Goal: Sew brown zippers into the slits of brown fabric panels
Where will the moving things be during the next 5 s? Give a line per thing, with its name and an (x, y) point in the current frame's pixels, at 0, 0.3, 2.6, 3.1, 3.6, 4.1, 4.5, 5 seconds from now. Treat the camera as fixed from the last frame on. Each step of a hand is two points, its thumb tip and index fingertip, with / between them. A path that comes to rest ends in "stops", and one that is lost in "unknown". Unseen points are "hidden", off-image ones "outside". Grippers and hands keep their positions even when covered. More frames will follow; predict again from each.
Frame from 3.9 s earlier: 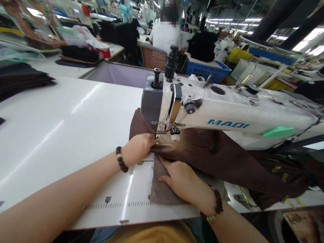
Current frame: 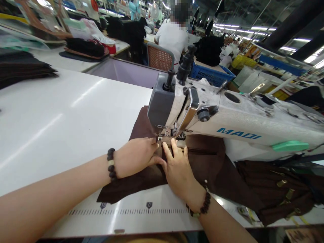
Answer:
brown fabric panel with zipper: (195, 157) (196, 155) (183, 156) (184, 156) (176, 156) (192, 156) stops
left hand: (162, 162)/(156, 152) (160, 162)/(159, 144) (161, 158)/(158, 142) stops

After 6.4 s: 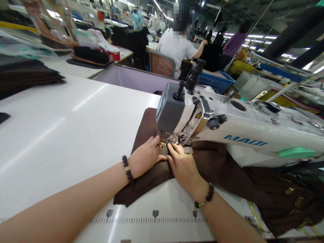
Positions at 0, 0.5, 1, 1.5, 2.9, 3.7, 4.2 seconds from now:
brown fabric panel with zipper: (197, 161) (198, 161) (181, 190) (167, 192) (171, 192) (186, 208) (182, 188)
left hand: (166, 159)/(162, 146) (165, 159)/(162, 146) (157, 149)/(159, 142) (159, 167)/(165, 158) outside/(146, 241) outside/(166, 239) outside
right hand: (169, 156)/(167, 145) (169, 156)/(167, 145) (179, 173)/(172, 173) (169, 167)/(165, 153) outside/(160, 225) outside/(184, 214) outside/(186, 233)

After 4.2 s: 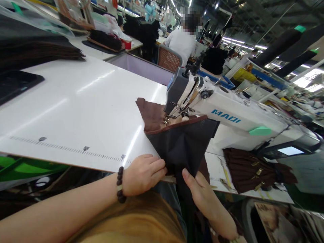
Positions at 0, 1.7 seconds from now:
brown fabric panel with zipper: (177, 142) (163, 161)
left hand: (167, 171)/(165, 173) (114, 174)/(140, 174)
right hand: (182, 170)/(175, 173) (167, 161)/(165, 150)

